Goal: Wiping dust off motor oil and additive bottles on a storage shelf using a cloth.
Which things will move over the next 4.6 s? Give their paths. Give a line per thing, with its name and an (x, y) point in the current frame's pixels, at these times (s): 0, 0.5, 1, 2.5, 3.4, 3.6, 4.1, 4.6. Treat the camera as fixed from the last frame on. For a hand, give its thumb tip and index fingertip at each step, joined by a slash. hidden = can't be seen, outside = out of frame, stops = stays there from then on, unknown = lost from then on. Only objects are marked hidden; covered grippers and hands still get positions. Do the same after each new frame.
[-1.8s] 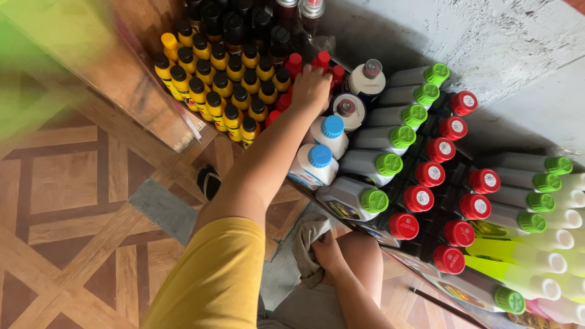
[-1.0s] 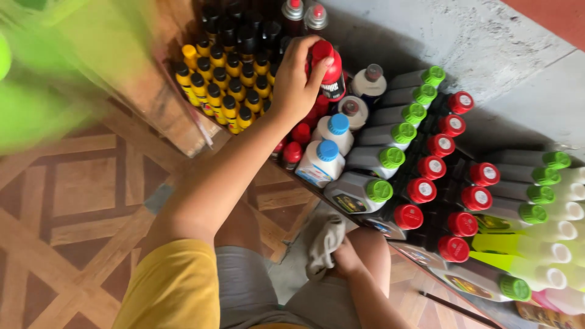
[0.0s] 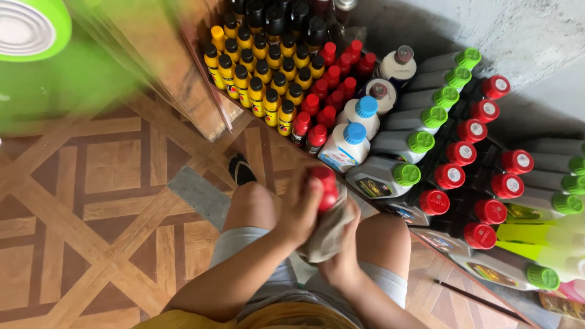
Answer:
grey-beige cloth: (330, 233) (349, 239) (345, 226) (375, 218) (375, 244) (373, 245) (387, 227) (395, 213)
red additive bottle with black label: (324, 196) (318, 196) (301, 187) (352, 199) (348, 252) (342, 240) (356, 200) (375, 186)
left hand: (317, 182)/(324, 173) (282, 157)/(310, 149) (260, 172)/(306, 158) (341, 220)/(346, 218) (348, 228)/(353, 208) (341, 211)/(343, 189) (347, 210)/(340, 177) (367, 231)/(382, 210)
right hand: (318, 224)/(338, 196) (318, 222)/(344, 195) (327, 237)/(347, 214) (371, 197)/(379, 186) (345, 213)/(345, 189) (349, 217)/(341, 200) (399, 213)/(363, 192) (395, 205)/(383, 187)

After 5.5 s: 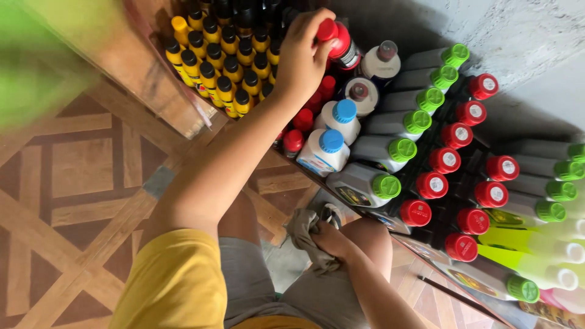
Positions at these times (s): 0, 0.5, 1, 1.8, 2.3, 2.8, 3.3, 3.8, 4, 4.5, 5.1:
grey-beige cloth: (309, 236) (307, 236) (308, 237) (324, 230) (324, 226) (297, 267) (312, 281) (316, 245) (319, 257) (337, 238) (409, 214)
red additive bottle with black label: (341, 46) (337, 66) (342, 70) stops
red additive bottle with black label: hidden hidden hidden (296, 78) (290, 246) (284, 229) (274, 234) (274, 219) (292, 212) (313, 210) (348, 249)
left hand: (331, 39)/(330, 13) (332, 62)/(340, 50) (328, 64)/(336, 48) (281, 73)/(273, 44) (298, 252)/(285, 235) (267, 204)/(271, 200) (235, 195)/(245, 184) (294, 233)/(236, 200) (261, 232)/(282, 175) (300, 234)/(294, 187) (328, 289)/(344, 278)
right hand: (307, 235)/(305, 229) (307, 235)/(304, 231) (306, 233)/(305, 229) (320, 238)/(316, 222) (296, 220)/(297, 189) (272, 265)/(280, 218) (290, 263)/(296, 214) (289, 237)/(303, 210) (298, 223)/(317, 211) (313, 211)/(326, 189) (330, 219)/(340, 204)

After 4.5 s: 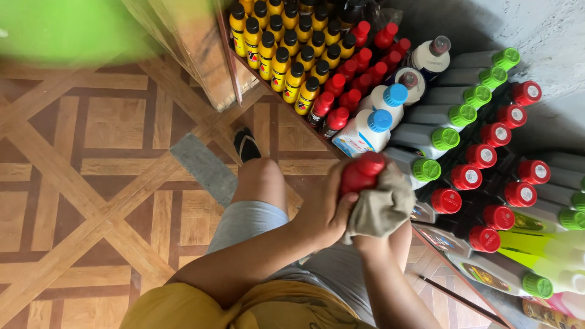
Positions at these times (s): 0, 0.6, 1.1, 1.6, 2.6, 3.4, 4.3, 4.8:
grey-beige cloth: (381, 206) (446, 196) (433, 205) (429, 204) (368, 222) (378, 244) (387, 196) (334, 221)
red additive bottle with black label: (361, 178) (386, 222) (386, 223) (386, 210) (366, 201) (381, 223) (418, 199) (426, 2)
left hand: (354, 193)/(347, 155) (365, 252)/(375, 249) (370, 257)/(369, 248) (367, 242)/(362, 242) (351, 232)/(349, 237) (371, 208)/(374, 181) (397, 223)/(407, 196) (393, 22)/outside
right hand: (361, 179)/(376, 161) (368, 194)/(379, 182) (383, 180)/(398, 168) (408, 175)/(420, 165) (356, 206)/(363, 199) (363, 232)/(366, 201) (371, 200)/(366, 196) (329, 217)/(326, 213)

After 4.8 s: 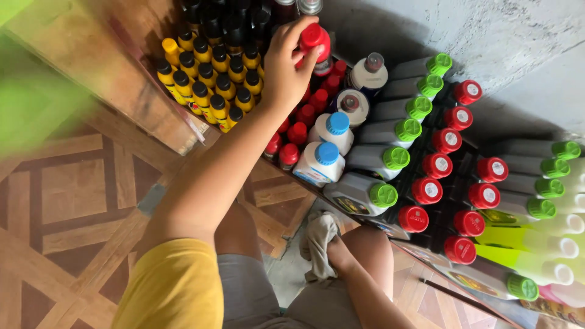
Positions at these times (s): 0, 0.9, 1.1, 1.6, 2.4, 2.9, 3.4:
grey-beige cloth: (319, 243) (312, 250) (312, 250) (312, 247) (311, 268) (346, 244) (343, 301)
red additive bottle with black label: (316, 48) (316, 73) stops
red additive bottle with printed label: (298, 59) (298, 59) (298, 78) (298, 128) (298, 223) (315, 250) (308, 266)
left hand: (319, 47)/(314, 15) (315, 77)/(318, 66) (314, 75)/(314, 70) (301, 58)/(302, 54) (304, 221)/(301, 206) (320, 242)/(321, 221) (272, 233)/(293, 216)
right hand: (313, 240)/(310, 236) (306, 243)/(302, 242) (306, 243)/(302, 243) (305, 243)/(303, 240) (292, 226)/(310, 205) (318, 229)/(331, 201) (309, 291)/(303, 262)

